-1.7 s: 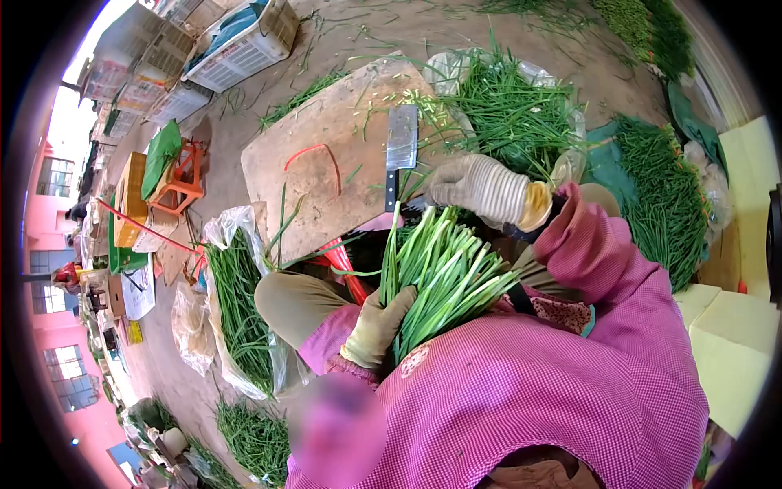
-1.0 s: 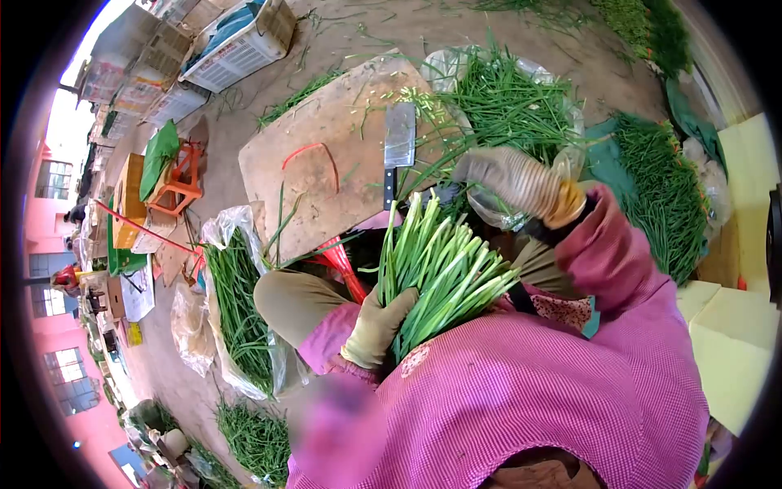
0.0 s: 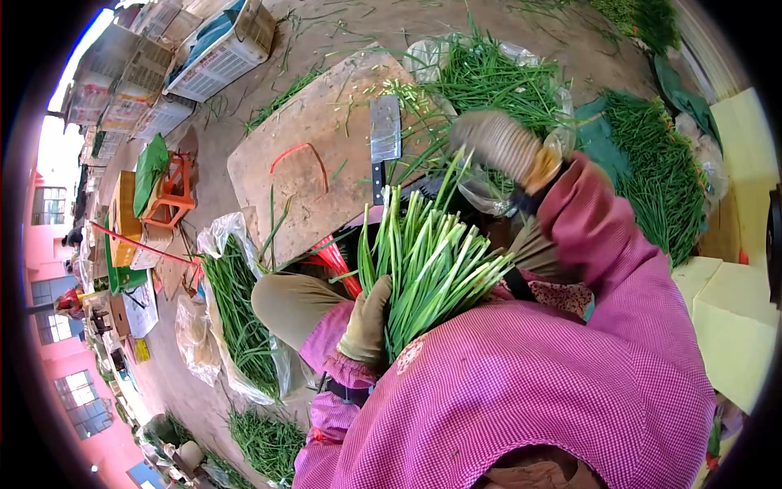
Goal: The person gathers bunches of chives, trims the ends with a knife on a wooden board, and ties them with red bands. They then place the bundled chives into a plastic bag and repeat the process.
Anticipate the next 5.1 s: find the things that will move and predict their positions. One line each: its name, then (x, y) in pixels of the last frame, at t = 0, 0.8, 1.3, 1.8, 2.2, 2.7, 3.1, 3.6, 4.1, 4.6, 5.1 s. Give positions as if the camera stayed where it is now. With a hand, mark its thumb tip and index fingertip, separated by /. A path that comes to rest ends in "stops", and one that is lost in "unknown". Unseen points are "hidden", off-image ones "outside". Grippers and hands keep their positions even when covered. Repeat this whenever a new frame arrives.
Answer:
bunch of trimmed green chives: (424, 271) (417, 272) (440, 269) (407, 275) (411, 271) (400, 275) (411, 276) (395, 278) (402, 282) stops
left hand: (385, 275)/(408, 270) (378, 278)/(393, 272) (429, 311)/(416, 260) (391, 288)/(401, 276) (387, 288)/(397, 276) (388, 290)/(396, 277) (393, 290)/(400, 279) (380, 290)/(398, 283) (376, 287)/(403, 280) (363, 291)/(394, 280) (372, 289)/(403, 278)
right hand: (458, 131)/(449, 128) (468, 138)/(459, 122) (444, 229)/(441, 218) (440, 233)/(438, 211) (529, 82)/(538, 84) (415, 255)/(425, 241) (490, 107)/(503, 102) (420, 251)/(420, 240) (471, 128)/(470, 112) (457, 157)/(450, 162) (462, 237)/(455, 236)

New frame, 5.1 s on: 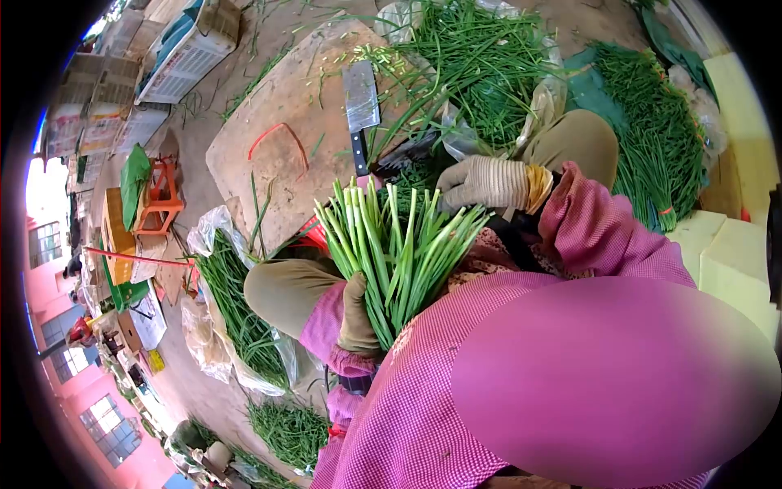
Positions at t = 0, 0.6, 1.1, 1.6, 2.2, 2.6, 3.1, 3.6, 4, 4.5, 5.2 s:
bunch of trimmed green chives: (393, 259) (393, 261) (390, 258) (383, 261) (355, 265) (363, 268) (366, 286) (334, 297) (313, 327) (369, 289) (369, 292)
left hand: (359, 269)/(393, 252) (357, 274)/(392, 251) (355, 272)/(389, 249) (350, 275)/(389, 250) (367, 298)/(340, 255) (348, 267)/(340, 244) (334, 298)/(300, 281) (320, 263)/(324, 231) (254, 302)/(300, 270) (329, 272)/(394, 248) (341, 261)/(376, 247)
right hand: (452, 201)/(445, 200) (422, 206)/(423, 202) (467, 179)/(458, 178) (472, 202)/(462, 185) (365, 207)/(339, 205) (347, 237)/(326, 218) (344, 232)/(331, 219) (282, 215)/(275, 212) (272, 250)/(266, 251) (327, 174)/(304, 158) (354, 225)/(342, 189)

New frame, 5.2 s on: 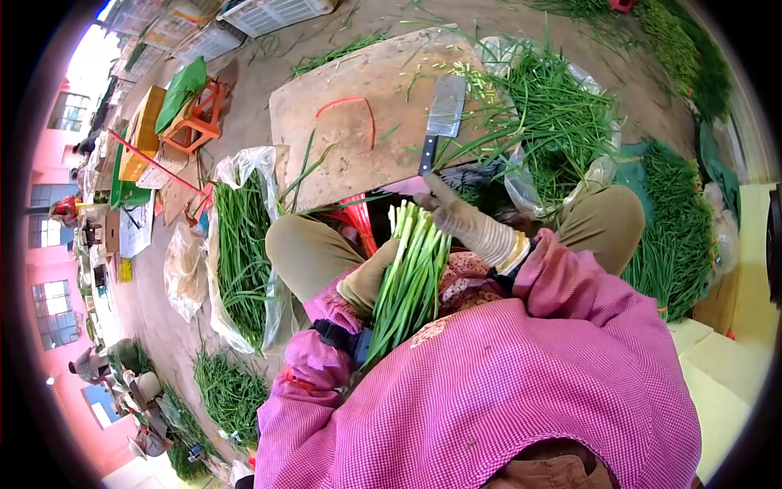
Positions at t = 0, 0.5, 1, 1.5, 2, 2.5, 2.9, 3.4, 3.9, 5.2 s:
bunch of trimmed green chives: (409, 279) (398, 297) (366, 276) (349, 288) (350, 304) (363, 287) (361, 286) (350, 289) (355, 291) (256, 213)
left hand: (397, 240)/(430, 241) (367, 231)/(396, 232) (371, 268)/(392, 245) (334, 281)/(366, 269) (345, 289)/(375, 285) (359, 282)/(391, 277) (356, 275)/(391, 275) (337, 284)/(381, 276) (361, 304)/(382, 301) (194, 204)/(197, 190)
right hand: (436, 210)/(420, 178) (404, 208)/(399, 203) (361, 133)/(337, 157) (328, 248)/(332, 186) (330, 267)/(350, 229) (375, 202)/(364, 186) (372, 229)/(369, 219) (554, 55)/(560, 36) (407, 126)/(407, 115) (256, 261)/(271, 242)

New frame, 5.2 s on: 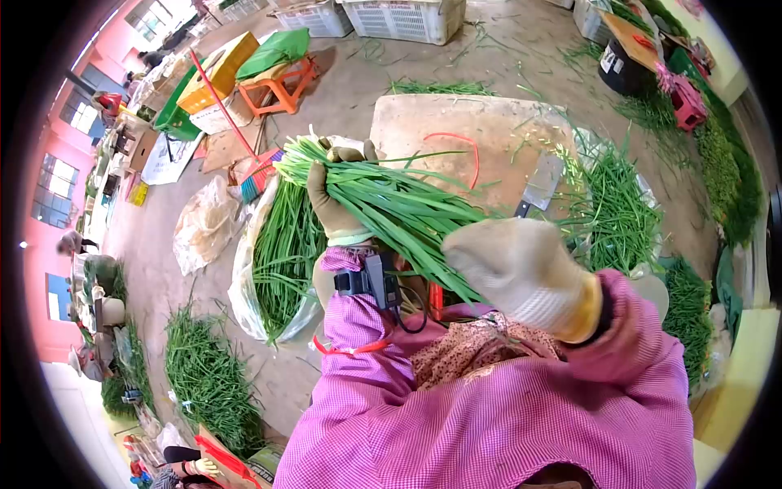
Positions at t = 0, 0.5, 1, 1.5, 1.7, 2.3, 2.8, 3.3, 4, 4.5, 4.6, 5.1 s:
bunch of trimmed green chives: (385, 205) (405, 207) (408, 192) (408, 190) (421, 193) (418, 168) (429, 166) (419, 179) (282, 135) (330, 90) (358, 81) (449, 142)
red tie band: (470, 141) (470, 141) (470, 141) (470, 141) (470, 141) (470, 141) (470, 141) (470, 141) (470, 141) (547, 116) (545, 110) (505, 142)
left hand: (316, 160)/(328, 149) (349, 155)/(361, 159) (340, 152)/(357, 150) (343, 147)/(360, 146) (348, 146)/(366, 146) (338, 132)/(353, 128) (352, 127)/(365, 127) (323, 134)/(342, 129) (236, 67)/(240, 49) (339, 91)/(340, 50) (361, 81)/(375, 35) (495, 154)/(503, 134)
right hand: (453, 259)/(462, 245) (442, 212)/(448, 212) (481, 231)/(492, 238) (473, 211)/(480, 221) (489, 217)/(482, 199) (605, 180)/(585, 196) (511, 225)/(512, 217) (529, 259)/(514, 265) (477, 183)/(488, 182) (532, 148)/(538, 155) (533, 135)/(539, 149) (487, 170)/(485, 181)

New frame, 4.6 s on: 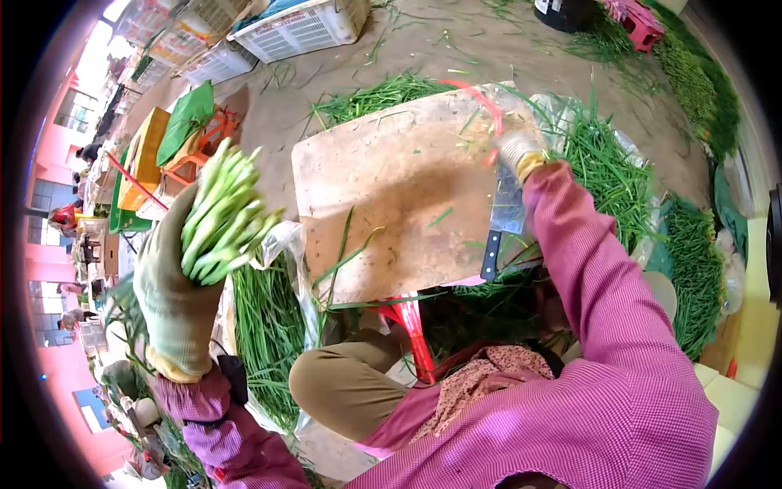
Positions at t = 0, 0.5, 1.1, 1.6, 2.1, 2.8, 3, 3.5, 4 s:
bunch of trimmed green chives: (220, 226) (384, 185) (377, 194) (369, 207) (369, 197) (361, 205) (349, 208) (354, 209) (369, 202)
red tie band: (491, 108) (447, 190) (377, 216) stops
single chive leaf: hidden hidden (373, 146) (373, 146) (373, 146) (373, 146) (372, 143) (369, 137) (417, 97)
left hand: (215, 243)/(189, 181) (442, 184)/(445, 153) (444, 210)/(433, 147) (268, 334)/(251, 314) (254, 318)/(237, 296) (423, 184)/(407, 161) (420, 185)/(406, 163) (423, 185)/(407, 161) (422, 185)/(415, 159)
right hand: (484, 136)/(495, 150) (438, 207)/(440, 221) (462, 194)/(465, 183) (444, 222)/(446, 215) (391, 178)/(399, 154) (380, 138)/(378, 136) (313, 163)/(325, 157) (344, 98)/(341, 105) (405, 30)/(399, 36)

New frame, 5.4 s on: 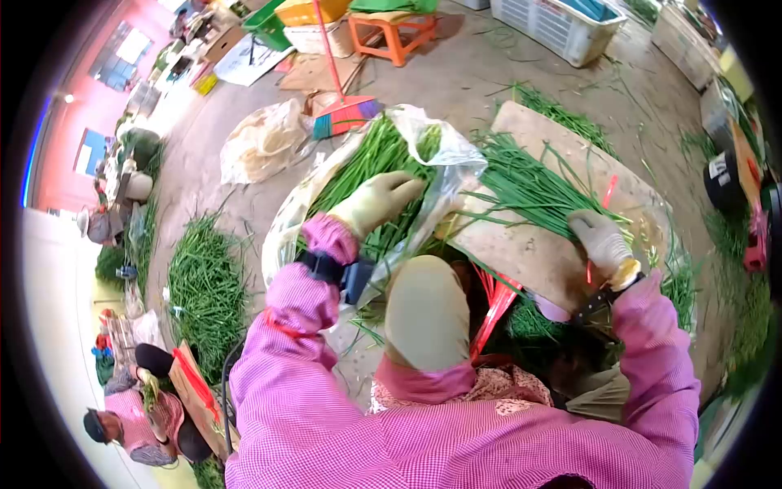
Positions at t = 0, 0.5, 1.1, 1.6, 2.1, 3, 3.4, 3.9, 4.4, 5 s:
bunch of trimmed green chives: (538, 196) (517, 185) (495, 174) stops
clear plastic bag of chives: (373, 196) (367, 201) (385, 168) (386, 167) (388, 187) (387, 188) (388, 170) (392, 165) (388, 178) (389, 176)
bunch of untrimmed green chives: hidden hidden (412, 163) (417, 164) (416, 166) (400, 160) (399, 161) (402, 164) (383, 164) (379, 161)
left hand: (430, 184)/(428, 184) (374, 194)/(340, 160) (404, 164)/(382, 145) (411, 175)/(395, 148) (413, 174)/(400, 152) (381, 152)/(361, 124) (444, 176)/(413, 136) (428, 191)/(407, 147) (373, 172)/(358, 141) (374, 178)/(362, 149)
right hand: (576, 219)/(573, 215) (448, 120)/(456, 110) (461, 65)/(459, 66) (479, 67)/(476, 70) (514, 95)/(516, 95) (440, 141)/(446, 148) (458, 99)/(472, 97) (460, 98)/(465, 93) (470, 103)/(476, 101) (437, 131)/(436, 135)

